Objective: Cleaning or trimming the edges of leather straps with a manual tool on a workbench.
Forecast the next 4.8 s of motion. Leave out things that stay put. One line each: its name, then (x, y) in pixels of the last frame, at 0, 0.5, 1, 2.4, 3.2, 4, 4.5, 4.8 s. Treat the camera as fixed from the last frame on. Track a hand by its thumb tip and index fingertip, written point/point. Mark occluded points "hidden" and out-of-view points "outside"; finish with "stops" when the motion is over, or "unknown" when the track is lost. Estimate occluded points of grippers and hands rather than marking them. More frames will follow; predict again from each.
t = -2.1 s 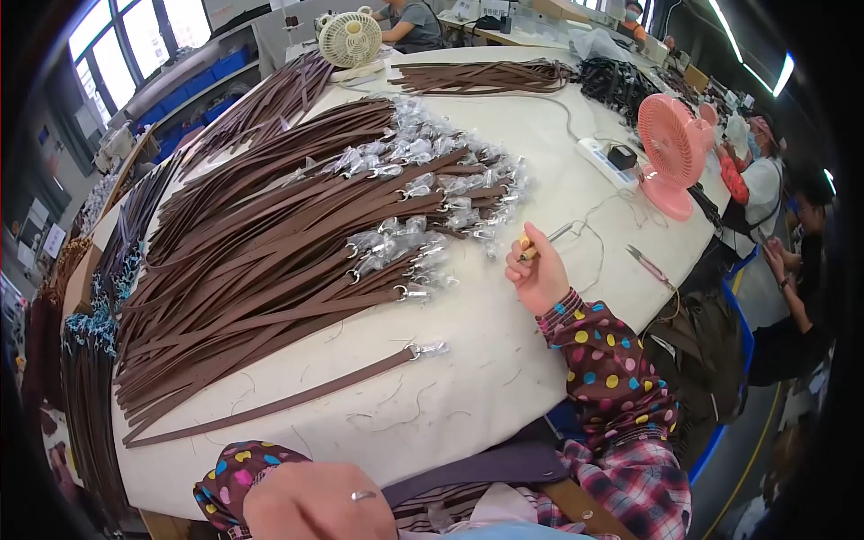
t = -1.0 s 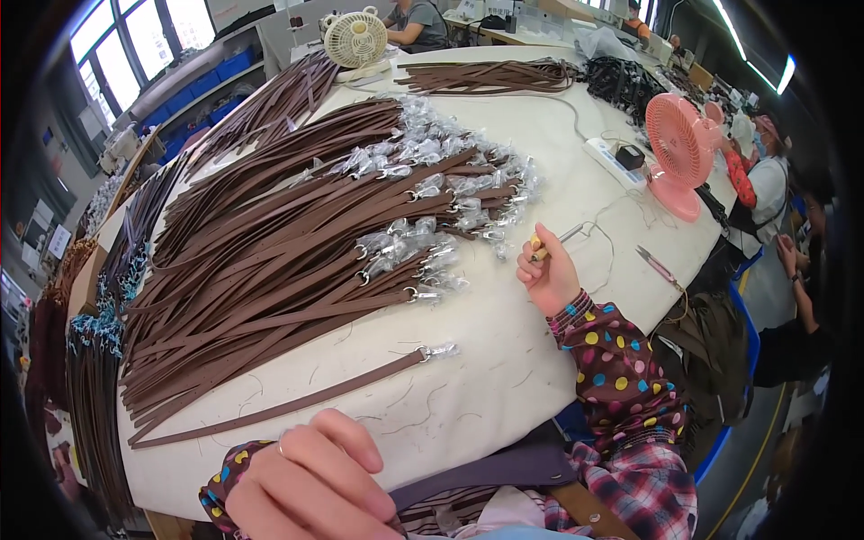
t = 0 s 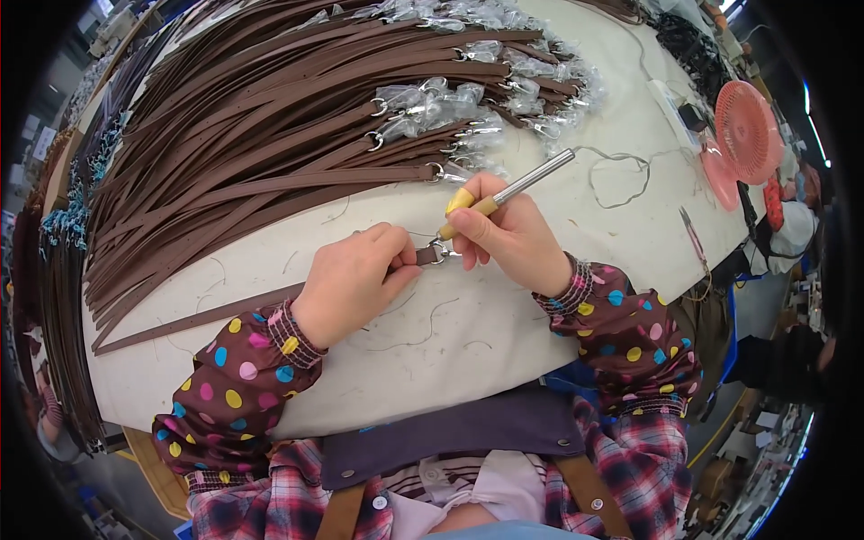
corded thread burner pen with metal handle: (508, 193) (494, 212) (488, 215) (483, 213) (483, 212) (507, 204) (479, 244) (478, 254)
brown leather strap with metal clasp: (270, 298) (270, 296) (263, 297) hidden hidden (369, 294) stops
brown leather strap with metal clasp: (263, 185) (263, 185) (263, 185) (263, 185) (263, 185) (240, 190) (242, 266) (271, 279)
left hand: (414, 275)/(400, 257) (404, 249)/(391, 248) (407, 244)/(392, 246) unknown
right hand: (447, 217)/(455, 224) (431, 229)/(451, 225) (429, 233)/(451, 224) (426, 233)/(450, 226) (426, 231)/(450, 225) (459, 173)/(458, 156) (444, 236)/(437, 218) (444, 249)/(439, 232)

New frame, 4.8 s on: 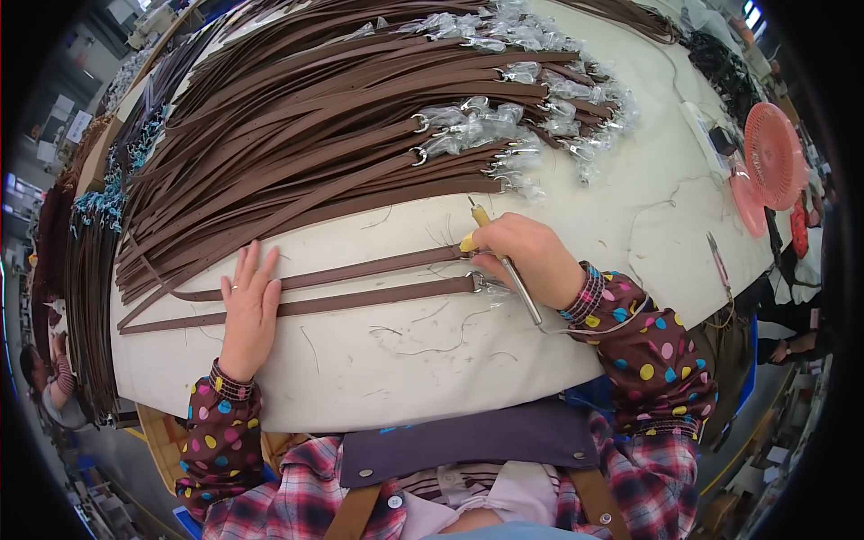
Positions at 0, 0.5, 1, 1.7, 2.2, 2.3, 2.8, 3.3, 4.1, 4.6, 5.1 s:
corded thread burner pen with metal handle: (510, 269) (504, 267) (522, 266) (521, 262) (527, 215) (523, 217) (514, 225) stops
brown leather strap with metal clasp: (311, 278) (324, 275) (291, 292) (290, 285) (310, 281) stops
left hand: (278, 284)/(279, 254) (339, 204)/(333, 195) (182, 307)/(175, 301) (403, 270)/(398, 251) (438, 266)/(429, 254) (435, 261)/(425, 255) (430, 251)/(419, 255) stops
right hand: (478, 262)/(475, 246) (478, 264)/(471, 250) (491, 256)/(487, 242) (487, 244)/(482, 228) (466, 234)/(468, 224) (460, 238)/(475, 228) (454, 249)/(475, 240) (453, 252)/(474, 243) unknown

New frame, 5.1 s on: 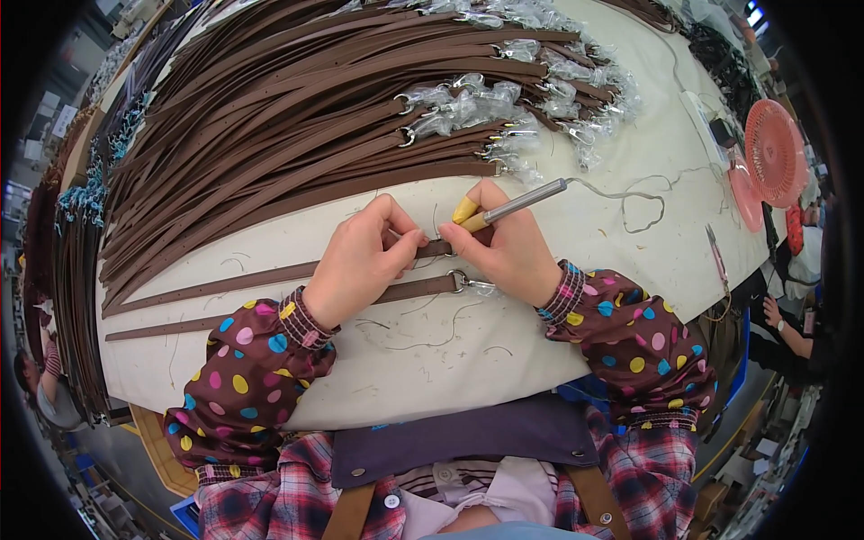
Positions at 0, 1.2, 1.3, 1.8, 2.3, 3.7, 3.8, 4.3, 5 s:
corded thread burner pen with metal handle: (505, 211) (530, 220) (529, 222) (516, 213) (507, 213) (532, 195) (527, 195) (511, 205) (505, 207)
brown leather strap with metal clasp: (286, 273) (283, 256) (286, 269) (286, 281) (285, 282) (285, 282) (286, 281) (271, 283) (268, 284)
left hand: (418, 233)/(405, 238) (410, 263)/(399, 252) (415, 270)/(406, 253) (427, 260)/(417, 249) (423, 247)/(414, 243) (444, 257)/(438, 238) (441, 253)/(432, 238) (424, 228)/(411, 229) (422, 226)/(412, 228)
right hand: (443, 230)/(468, 218) (465, 233)/(487, 219) (460, 239)/(482, 225) (454, 231)/(473, 223) (446, 237)/(466, 226) (476, 201)/(490, 195) (470, 206)/(485, 198) (444, 228)/(467, 216) (443, 229)/(465, 217)

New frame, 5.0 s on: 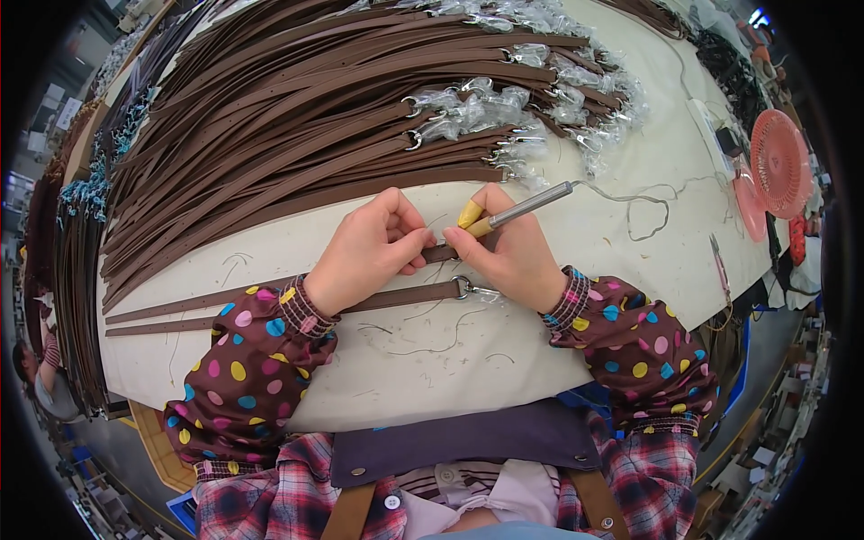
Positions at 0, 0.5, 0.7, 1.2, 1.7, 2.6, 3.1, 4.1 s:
corded thread burner pen with metal handle: (510, 213) (517, 211) (520, 210) (513, 261) (507, 272) (545, 276) (554, 262) (555, 267)
brown leather strap with metal clasp: (270, 285) (269, 286) (280, 284) (285, 283) (272, 288) (348, 318) stops
brown leather strap with metal clasp: hidden hidden hidden hidden hidden hidden (260, 218) (277, 282)
left hand: (427, 230)/(416, 232) (426, 229)/(415, 230) (428, 239)/(415, 229) (439, 260)/(423, 249) (436, 253)/(430, 250) (369, 157)/(361, 140) (367, 163)/(371, 150) (442, 264)/(431, 254)

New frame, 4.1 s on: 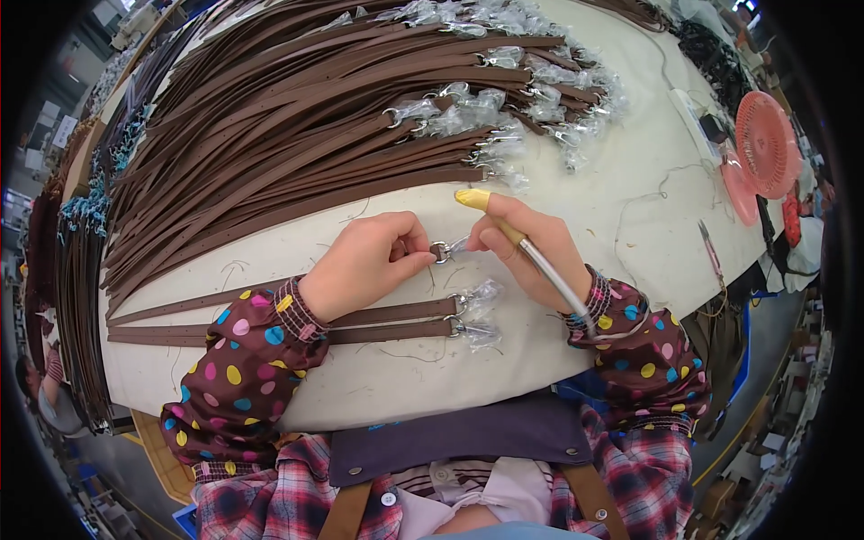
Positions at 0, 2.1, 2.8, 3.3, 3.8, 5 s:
corded thread burner pen with metal handle: (537, 259) (496, 232) (499, 227) (493, 227) (491, 225) (503, 226)
left hand: (429, 264)/(417, 255) (416, 252)/(402, 252) (412, 247)/(396, 246) (411, 245)/(395, 243) unknown
right hand: (480, 240)/(468, 202) (436, 254)/(455, 243) (438, 246)/(456, 234) (434, 245)/(456, 234) (433, 244)/(453, 235) (440, 249)/(458, 238)

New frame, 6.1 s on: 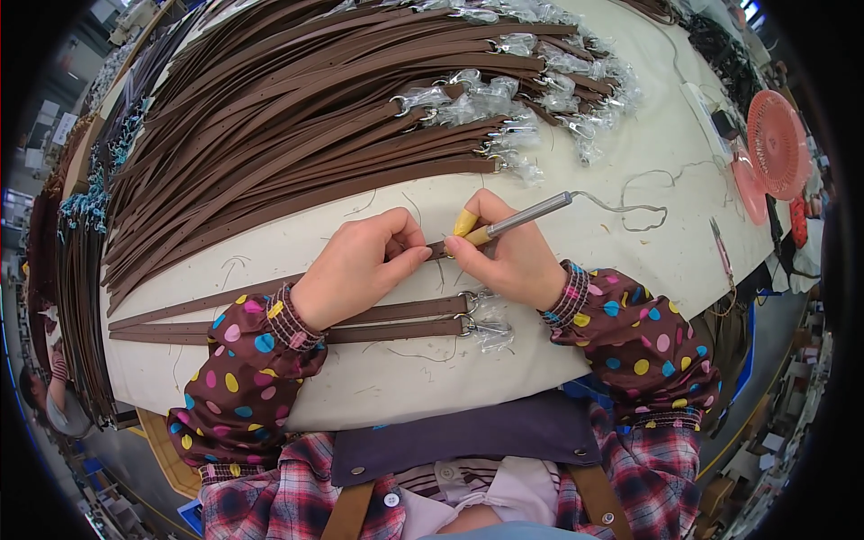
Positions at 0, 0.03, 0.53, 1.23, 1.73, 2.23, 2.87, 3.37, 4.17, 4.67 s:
corded thread burner pen with metal handle: (509, 221) (509, 222) (512, 217) (510, 217) (522, 256) (560, 239) (506, 256) (538, 244) (507, 214) (504, 214)
brown leather strap with metal clasp: (277, 285) (277, 285) (276, 286) (275, 286) (282, 285) (356, 299) stops
brown leather strap with metal clasp: hidden hidden hidden hidden hidden (287, 204) (265, 268) (266, 268) (277, 267) (283, 267)
left hand: (426, 254)/(410, 252) (426, 254)/(410, 252) (422, 245)/(409, 246) (422, 243)/(410, 245) (432, 243)/(417, 233) (425, 205)/(421, 185) (378, 262)/(369, 246) (435, 257)/(429, 241) unknown
right hand: (448, 245)/(468, 234) (448, 245)/(468, 234) (449, 236)/(469, 227) (448, 237)/(468, 225) (476, 230)/(476, 213) (516, 215)/(510, 196) (475, 251)/(467, 225) (489, 226)/(480, 200) (450, 237)/(465, 224) (449, 239)/(465, 225)

